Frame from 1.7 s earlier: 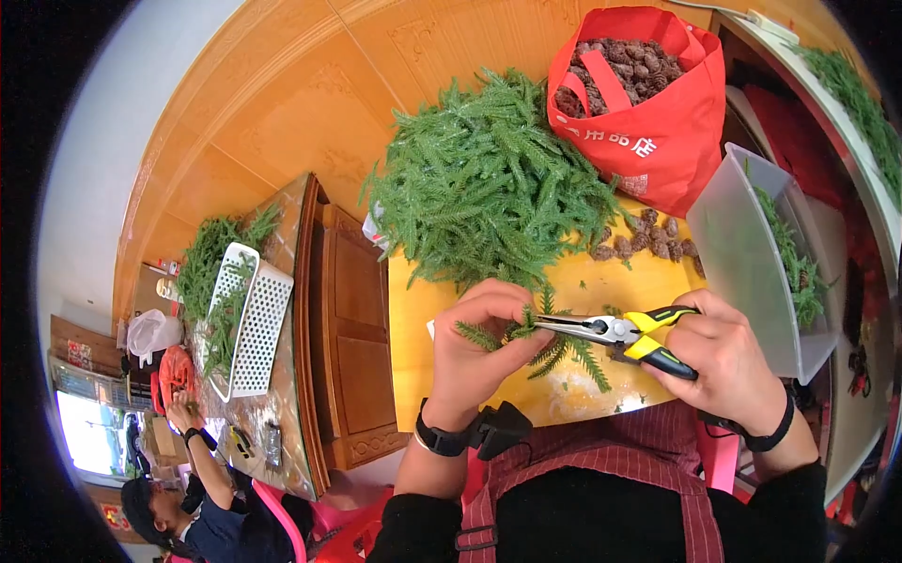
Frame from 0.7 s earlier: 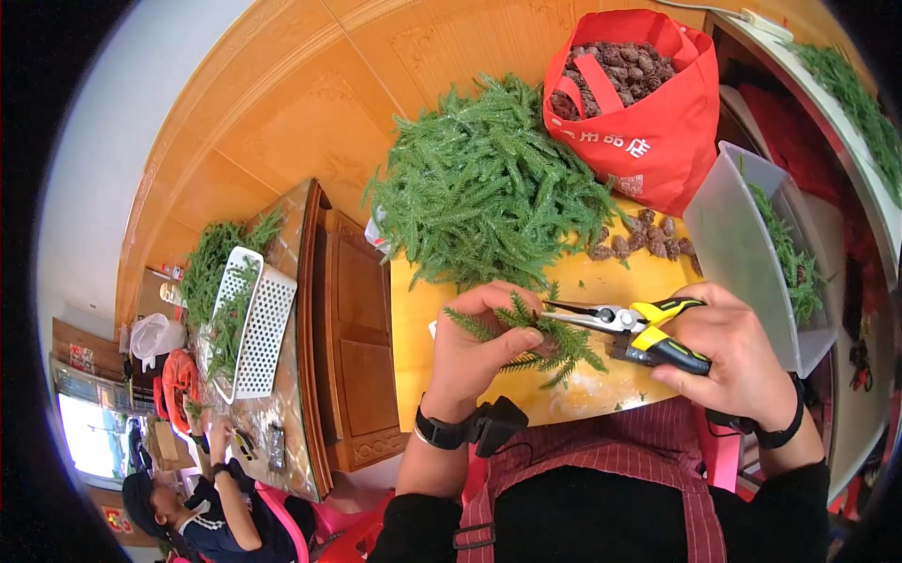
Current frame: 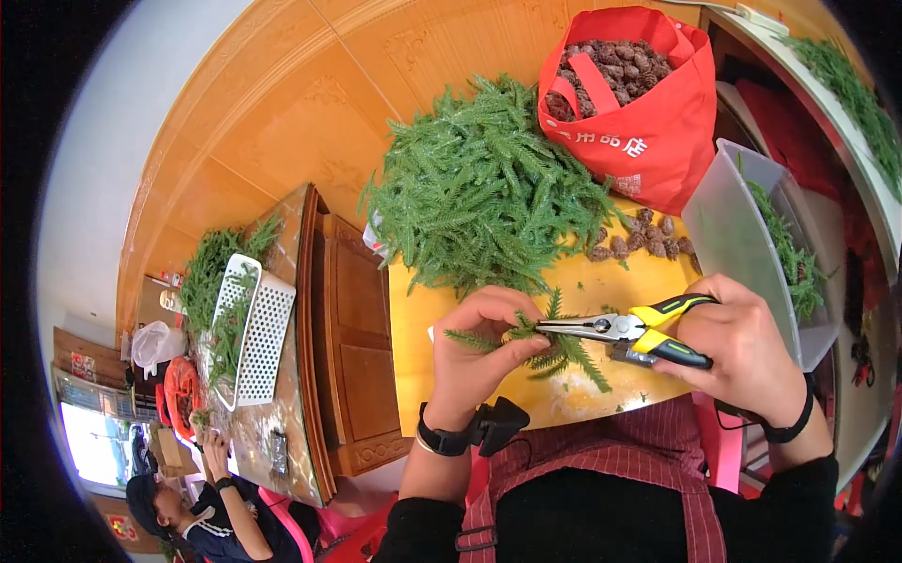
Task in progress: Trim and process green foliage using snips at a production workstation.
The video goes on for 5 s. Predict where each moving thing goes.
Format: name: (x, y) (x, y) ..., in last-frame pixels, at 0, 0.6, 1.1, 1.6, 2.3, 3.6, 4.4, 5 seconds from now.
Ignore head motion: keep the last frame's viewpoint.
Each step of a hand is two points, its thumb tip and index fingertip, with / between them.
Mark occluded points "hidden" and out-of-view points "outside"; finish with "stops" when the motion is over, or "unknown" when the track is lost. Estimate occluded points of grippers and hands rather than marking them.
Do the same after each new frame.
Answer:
yellow and black pliers: (637, 331) (649, 323) (683, 297) (668, 289) (647, 278) stops
green fir sprig: (538, 339) (540, 307) (559, 307) (837, 203) hidden hidden hidden hidden
green fir sprig: hidden hidden hidden hidden hidden (531, 254) (547, 267) (561, 271)
left hand: (545, 343)/(518, 326) (537, 332)/(539, 325) (547, 332)/(556, 321) (826, 216)/(816, 185) (522, 252)/(509, 232) (494, 239)/(500, 215) (522, 259)/(526, 237) (537, 295)/(495, 217)
right hand: (668, 367)/(685, 346) (678, 362)/(687, 336) (689, 350)/(696, 330) (647, 329)/(653, 290) (665, 316)/(670, 303) (559, 270)/(556, 237) (592, 258)/(570, 241) (611, 253)/(595, 245)

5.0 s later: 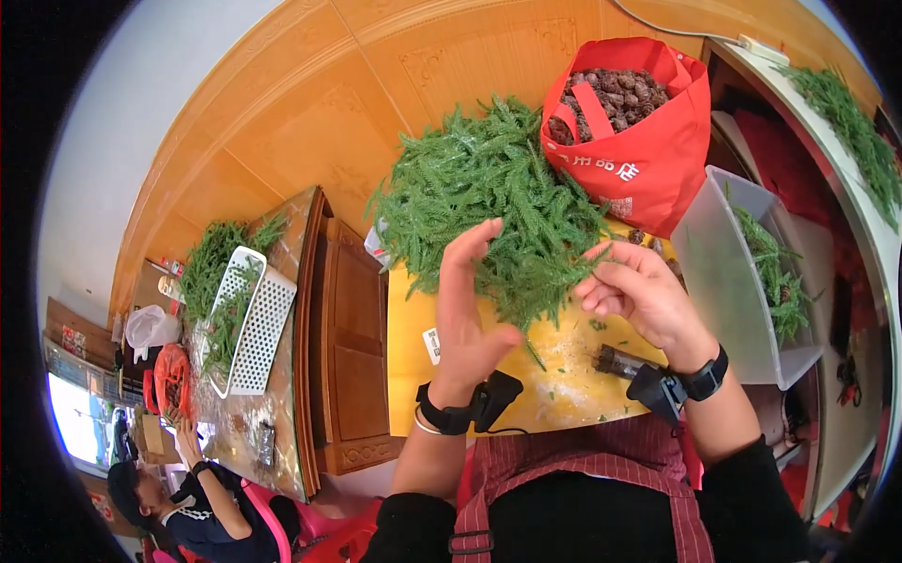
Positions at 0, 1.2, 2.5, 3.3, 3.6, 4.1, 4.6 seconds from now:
green fir sprig: (550, 281) (558, 272) (581, 305) (583, 303) stops
left hand: (525, 299)/(492, 227) (563, 304)/(543, 266) (574, 299)/(568, 274) (562, 297)/(555, 281) (599, 339)/(566, 279) (586, 333)/(573, 265) (581, 331)/(570, 274)
right hand: (596, 267)/(582, 259) (604, 272)/(620, 244) (603, 303)/(592, 285) (612, 294)/(595, 288) (613, 290)/(599, 286) (611, 290)/(597, 283) (612, 291)/(601, 276)

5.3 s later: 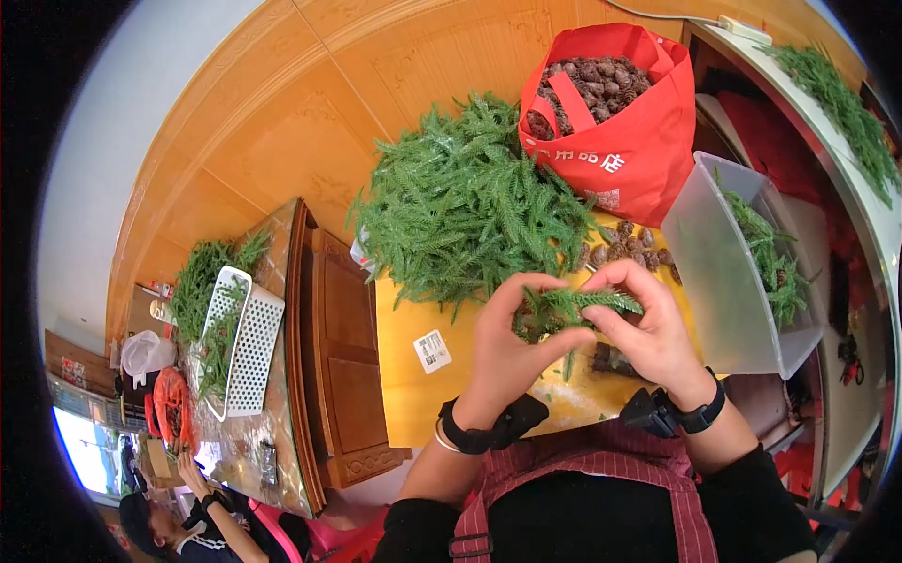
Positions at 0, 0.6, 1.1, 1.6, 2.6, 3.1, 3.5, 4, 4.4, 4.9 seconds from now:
green fir sprig: (567, 305) (581, 298) (584, 300) (581, 302) (572, 305) (583, 309) (580, 304) (577, 308) (577, 312) (571, 314)
left hand: (565, 320)/(554, 275) (559, 312)/(570, 269) (541, 292)/(544, 277) (565, 304)/(565, 282) (558, 304)/(552, 288) (559, 314)/(561, 290) (547, 302)/(548, 283) (550, 308)/(548, 299) (549, 304)/(547, 293) (549, 298)/(541, 303)
right hand: (593, 310)/(592, 289) (605, 298)/(602, 279) (609, 300)/(608, 282) (604, 306)/(603, 288) (594, 310)/(593, 292) (601, 304)/(591, 280) (601, 304)/(592, 277) (602, 300)/(592, 284) (596, 306)/(583, 290) (593, 323)/(594, 292)

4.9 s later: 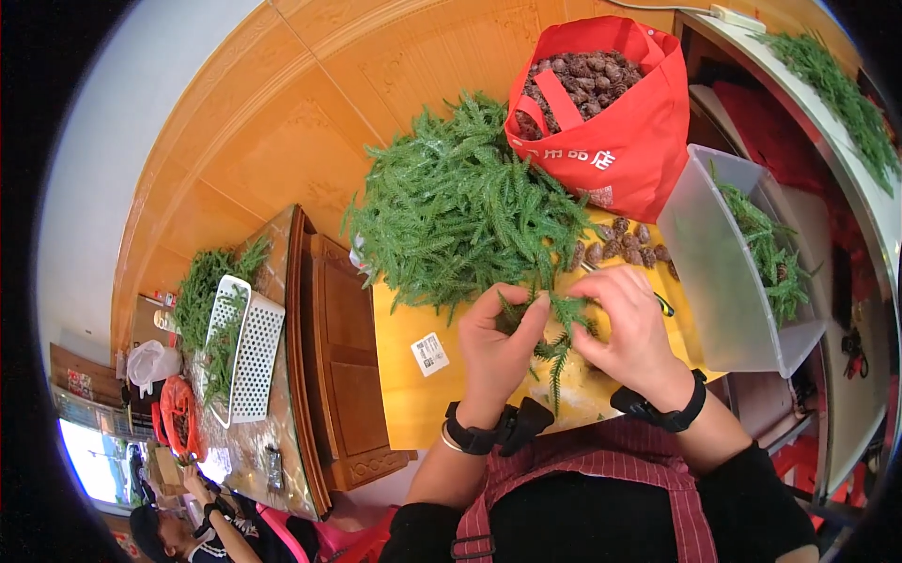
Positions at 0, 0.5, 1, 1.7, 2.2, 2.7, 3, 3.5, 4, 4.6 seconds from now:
green fir sprig: (562, 317) (564, 323) (556, 331) (553, 318) (567, 335) (563, 323) (567, 322) (568, 321) (564, 333) (569, 344)
left hand: (540, 301)/(532, 306) (552, 313)/(551, 303) (542, 317)/(536, 319) (540, 305)/(537, 301) (537, 313)/(533, 299) (547, 319)/(538, 304) (556, 325)/(553, 309) (557, 306)/(552, 298) (549, 303)/(548, 297) (560, 330)/(556, 324)
right hand: (585, 325)/(585, 294) (583, 319)/(581, 313) (587, 309)/(587, 297) (558, 318)/(558, 285) (589, 283)/(588, 278) (578, 319)/(580, 301) (573, 318)/(586, 310) (572, 311)/(586, 307) (580, 323)/(569, 315) (581, 346)/(585, 327)

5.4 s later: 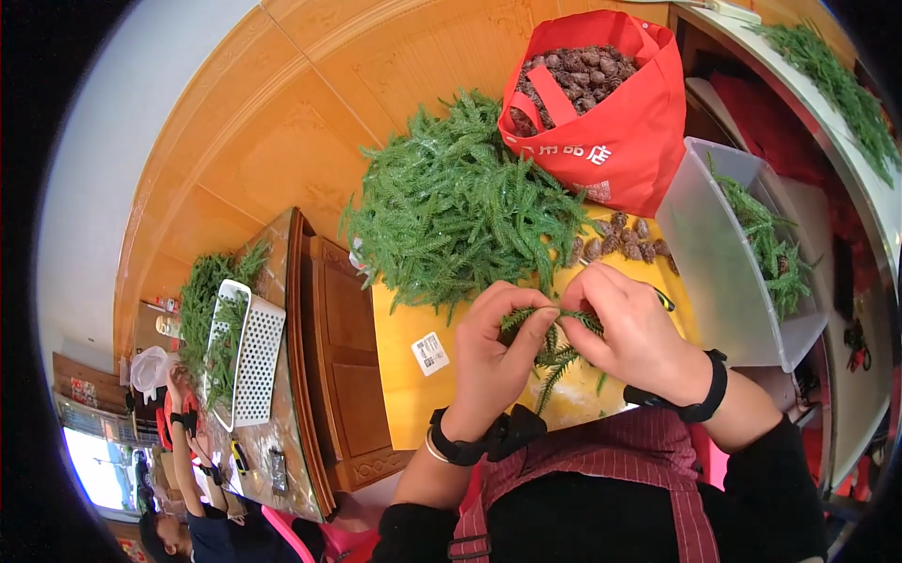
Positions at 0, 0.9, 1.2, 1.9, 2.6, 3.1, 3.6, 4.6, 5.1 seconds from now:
green fir sprig: (557, 335) (551, 331) (550, 315) (544, 329) (560, 354) (545, 342) (548, 334) stops
left hand: (550, 316)/(547, 310) (531, 319)/(525, 314) (536, 315)/(532, 312) (532, 304)/(533, 297) (549, 330)/(544, 324) (540, 321)/(537, 319) (529, 317)/(525, 312) (552, 354)/(550, 346) (541, 340)/(536, 336)
right hand: (564, 325)/(577, 307) (565, 312)/(543, 307) (559, 318)/(554, 299) (568, 317)/(560, 314) (566, 349)/(562, 342) (563, 333)/(572, 322) (562, 325)/(561, 328) (575, 344)/(560, 336) (566, 340)/(558, 324)

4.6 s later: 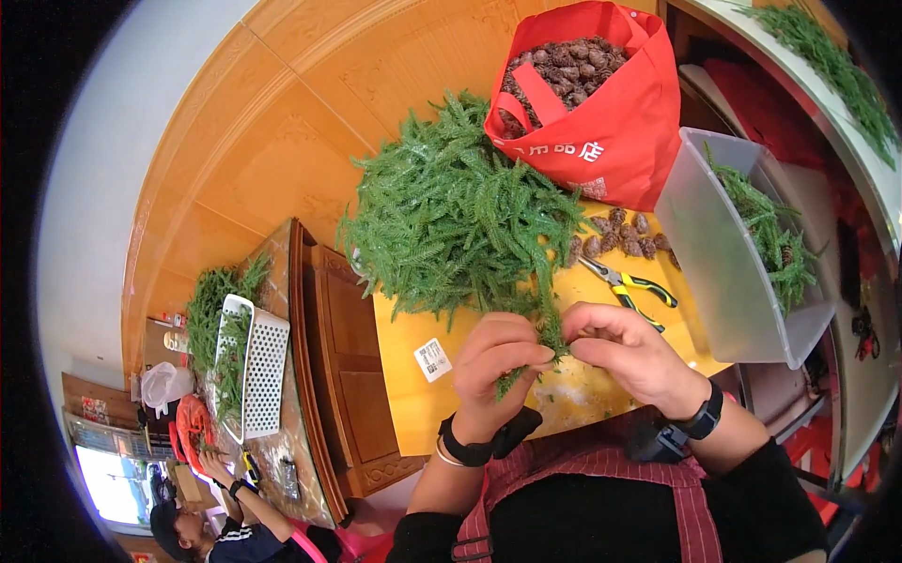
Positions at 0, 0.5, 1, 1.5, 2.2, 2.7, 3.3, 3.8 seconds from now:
green fir sprig: (550, 338) (547, 338) (548, 334) (551, 325) (559, 326) (561, 318) (568, 333) (576, 353)
left hand: (550, 359)/(547, 353) (538, 347)/(532, 343) (537, 327)/(528, 321) (548, 346)/(544, 341) (541, 333)/(534, 325) (541, 319)/(537, 312) (550, 325)/(550, 308) (560, 344)/(555, 334)
right hand: (573, 349)/(557, 341) (564, 345)/(555, 330) (566, 332)/(558, 323) (576, 336)/(561, 309) (572, 330)/(569, 306) (578, 323)/(580, 315) (595, 329)/(580, 321) (588, 324)/(583, 312)

